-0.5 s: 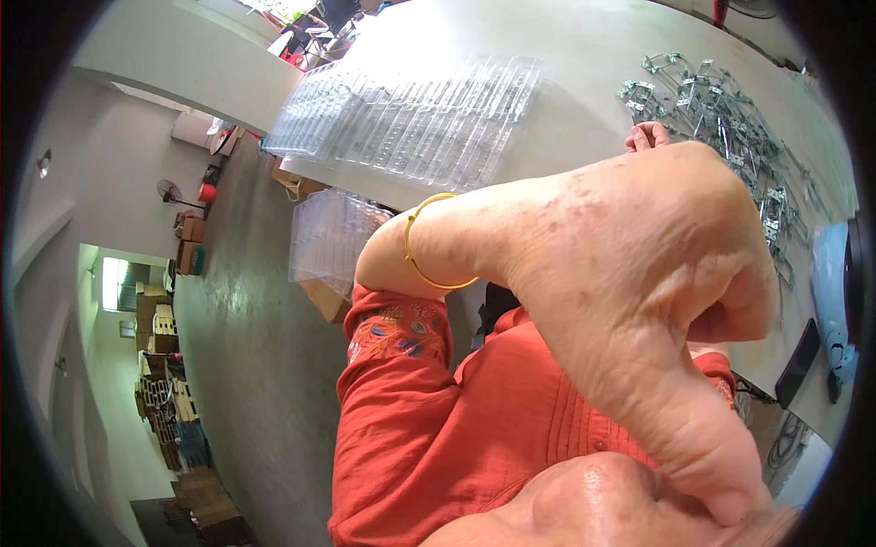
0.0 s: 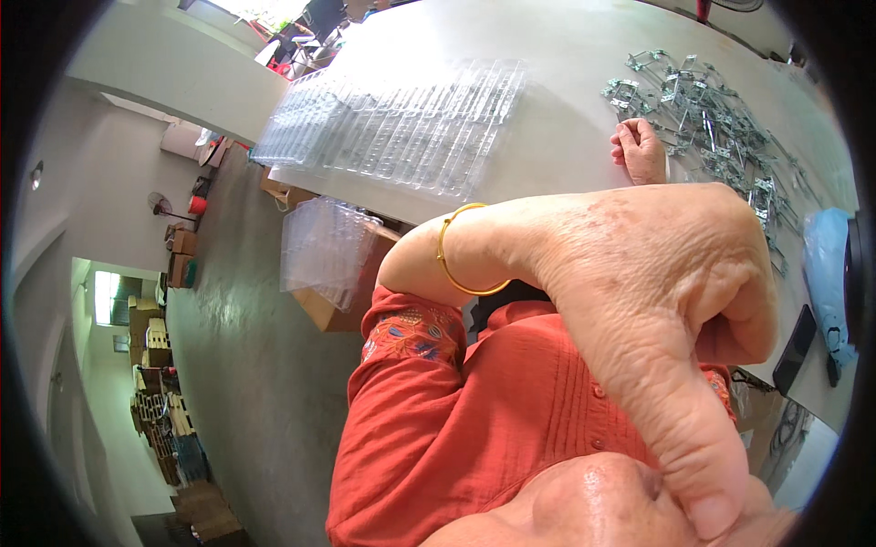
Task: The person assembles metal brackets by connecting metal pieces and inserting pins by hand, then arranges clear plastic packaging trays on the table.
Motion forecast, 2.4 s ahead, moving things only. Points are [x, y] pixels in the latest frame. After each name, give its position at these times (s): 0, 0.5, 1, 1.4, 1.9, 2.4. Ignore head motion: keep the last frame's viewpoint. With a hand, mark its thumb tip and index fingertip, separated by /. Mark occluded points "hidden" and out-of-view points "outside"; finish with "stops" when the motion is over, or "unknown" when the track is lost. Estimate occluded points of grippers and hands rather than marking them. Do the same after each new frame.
left hand: [681, 490]/[695, 418] [660, 483]/[681, 417] [617, 521]/[652, 457] [618, 528]/[656, 468] [736, 449]/[731, 421] [781, 367]/[763, 352]
right hand: [619, 124]/[619, 128] [634, 129]/[633, 134] [638, 128]/[637, 131] [634, 124]/[633, 128] [631, 131]/[630, 133] [632, 130]/[631, 135]

